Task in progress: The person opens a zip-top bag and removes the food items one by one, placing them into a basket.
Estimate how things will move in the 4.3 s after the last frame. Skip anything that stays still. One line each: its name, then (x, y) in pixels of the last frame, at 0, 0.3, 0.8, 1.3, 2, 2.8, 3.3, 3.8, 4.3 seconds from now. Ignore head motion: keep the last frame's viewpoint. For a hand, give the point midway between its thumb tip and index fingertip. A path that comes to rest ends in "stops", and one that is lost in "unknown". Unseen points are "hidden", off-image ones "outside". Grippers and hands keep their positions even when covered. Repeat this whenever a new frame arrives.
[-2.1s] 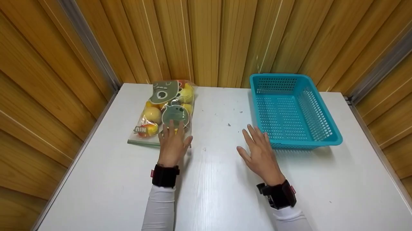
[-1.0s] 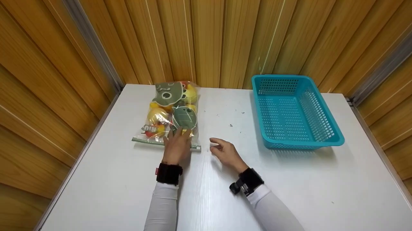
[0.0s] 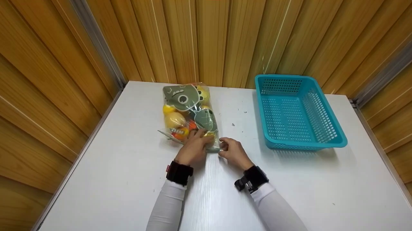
clear zip-top bag with green cartoon print: (189, 117) (195, 118) (196, 118) (202, 115) (220, 115) (224, 120) (225, 126) stops
small yellow pear: (211, 137) (216, 139) (216, 140) (221, 131) (240, 131) (243, 135) (241, 139) (232, 143) (234, 138)
left hand: (212, 144) (216, 144) (214, 145) (197, 137) (205, 134) (205, 127) (200, 124) (201, 125) (196, 128)
right hand: (223, 149) (229, 156) (231, 150) (240, 139) (263, 136) (265, 143) (263, 145) (253, 145) (258, 140)

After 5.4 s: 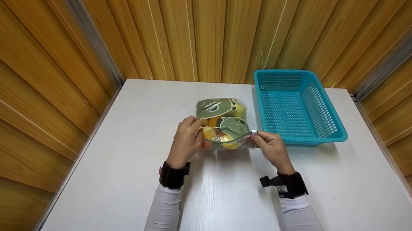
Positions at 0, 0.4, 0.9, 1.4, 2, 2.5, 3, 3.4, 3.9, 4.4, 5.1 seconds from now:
left hand: (207, 130) (238, 140) (244, 142) (253, 140) (257, 139) (256, 140) (253, 140) (252, 140) (248, 140) (244, 138) (239, 138)

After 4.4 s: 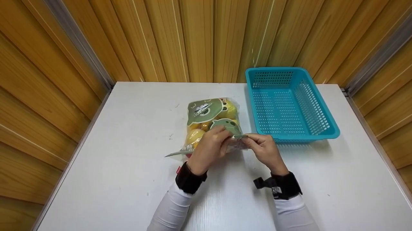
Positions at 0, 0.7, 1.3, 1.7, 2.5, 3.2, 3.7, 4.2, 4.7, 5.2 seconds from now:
small yellow pear: hidden hidden hidden (226, 143) (225, 141) (226, 139) (226, 138) (228, 137) stops
left hand: (237, 140) (231, 140) (230, 138) (228, 138) (223, 137) (219, 136) (216, 134) (214, 134) (209, 134) (207, 131)
right hand: (244, 140) (246, 139) (247, 138) (249, 137) (252, 136) (254, 136) (256, 134) (258, 133) stops

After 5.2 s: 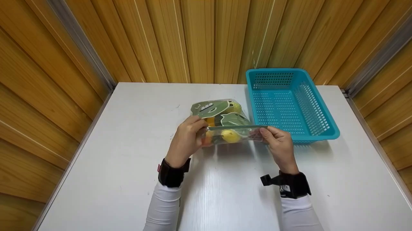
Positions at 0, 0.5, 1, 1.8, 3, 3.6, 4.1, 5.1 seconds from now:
left hand: (207, 131) (202, 130) (197, 128) (194, 126) (187, 125) (184, 124) (184, 125) (203, 124)
right hand: (261, 132) (261, 132) (261, 131) (262, 131) (263, 131) (263, 131) (263, 131) (269, 126)

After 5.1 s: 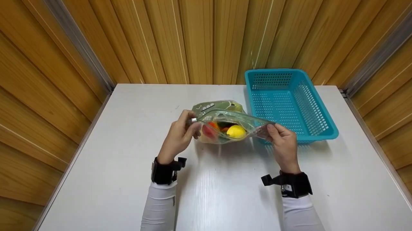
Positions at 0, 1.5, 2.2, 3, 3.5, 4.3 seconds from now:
clear zip-top bag with green cartoon print: (225, 123) (225, 127) (224, 130) (218, 128) stops
small yellow pear: (236, 132) (241, 140) (240, 150) (231, 148) (231, 150) (231, 152)
left hand: (203, 124) (209, 138) (209, 145) (205, 144) (207, 146) (208, 147)
right hand: (269, 126) (276, 133) (250, 156) (241, 146) (238, 150) (231, 152)

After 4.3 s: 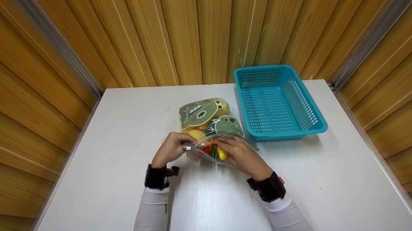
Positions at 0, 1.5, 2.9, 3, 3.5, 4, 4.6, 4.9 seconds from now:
small yellow pear: (223, 152) (237, 140) (257, 124) (256, 124) (257, 127) (252, 118) stops
right hand: (223, 152) (241, 141) (260, 125) (260, 125) (259, 128) (251, 129) (231, 150) (224, 154)

